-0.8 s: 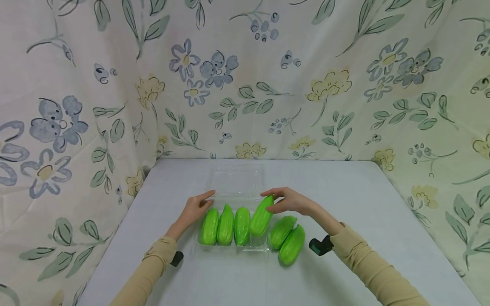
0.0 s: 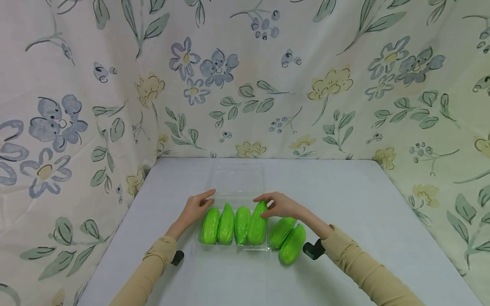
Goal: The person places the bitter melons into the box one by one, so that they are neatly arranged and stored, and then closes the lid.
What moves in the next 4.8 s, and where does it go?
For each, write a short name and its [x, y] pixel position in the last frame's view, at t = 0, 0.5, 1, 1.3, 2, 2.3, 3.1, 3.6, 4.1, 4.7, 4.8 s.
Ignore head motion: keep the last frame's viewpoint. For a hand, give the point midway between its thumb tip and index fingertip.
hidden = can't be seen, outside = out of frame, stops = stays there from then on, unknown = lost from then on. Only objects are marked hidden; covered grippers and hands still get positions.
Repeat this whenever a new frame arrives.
right hand: [257, 211] [253, 213] [256, 211] [255, 212] [253, 212] [253, 212] [270, 210] [286, 213] [298, 226] [295, 234] [295, 235]

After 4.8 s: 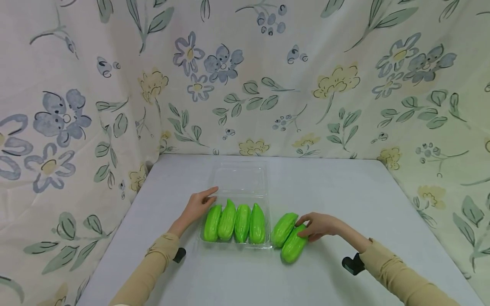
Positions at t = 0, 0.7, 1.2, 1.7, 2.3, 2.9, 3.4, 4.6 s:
green bitter melon: [295, 243] [295, 244] [295, 245] [296, 245] [299, 243] [302, 234] [304, 223] [294, 214]
right hand: [298, 234] [298, 235] [298, 235] [298, 235] [301, 231] [304, 222] [308, 212] [299, 202]

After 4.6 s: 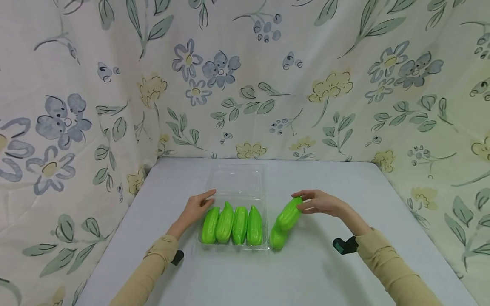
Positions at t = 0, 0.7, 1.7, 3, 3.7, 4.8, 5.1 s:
green bitter melon: [290, 214] [270, 207] [233, 210] [216, 220] stops
right hand: [295, 203] [275, 197] [238, 199] [218, 208] [220, 207] [222, 206] [224, 205]

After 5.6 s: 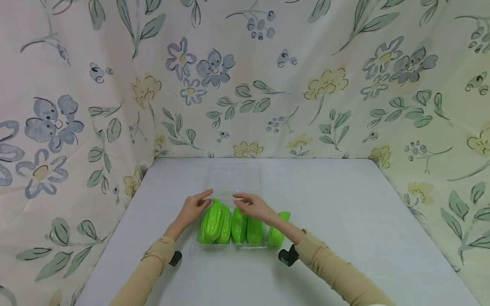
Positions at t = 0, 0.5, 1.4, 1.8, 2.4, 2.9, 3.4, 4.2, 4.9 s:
right hand: [232, 200] [244, 200] [274, 197] [283, 205] [280, 214] stops

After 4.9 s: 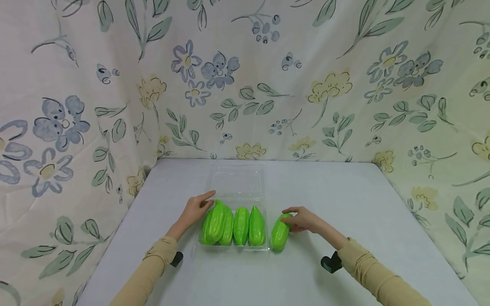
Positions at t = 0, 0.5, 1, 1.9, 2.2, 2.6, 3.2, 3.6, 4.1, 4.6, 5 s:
green bitter melon: [281, 232] [284, 218] [288, 207] [284, 201] [282, 203] [279, 207] [273, 211] [265, 215] [255, 216] [250, 222] [248, 222]
right hand: [282, 218] [288, 203] [292, 194] [289, 189] [286, 190] [282, 194] [276, 197] [267, 199] [256, 201] [249, 206] [247, 207]

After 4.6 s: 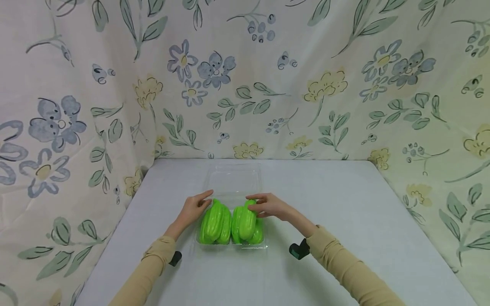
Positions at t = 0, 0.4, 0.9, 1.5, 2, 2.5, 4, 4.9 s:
clear plastic box with hinged lid: [232, 212] [232, 212] [232, 212] [232, 212] [232, 212] [232, 212] [235, 210] [246, 211]
left hand: [211, 197] [211, 197] [211, 196] [211, 195] [208, 194] [203, 191] [203, 187] [211, 192]
right hand: [246, 205] [245, 205] [247, 205] [247, 204] [248, 204] [252, 202] [266, 188] [280, 190]

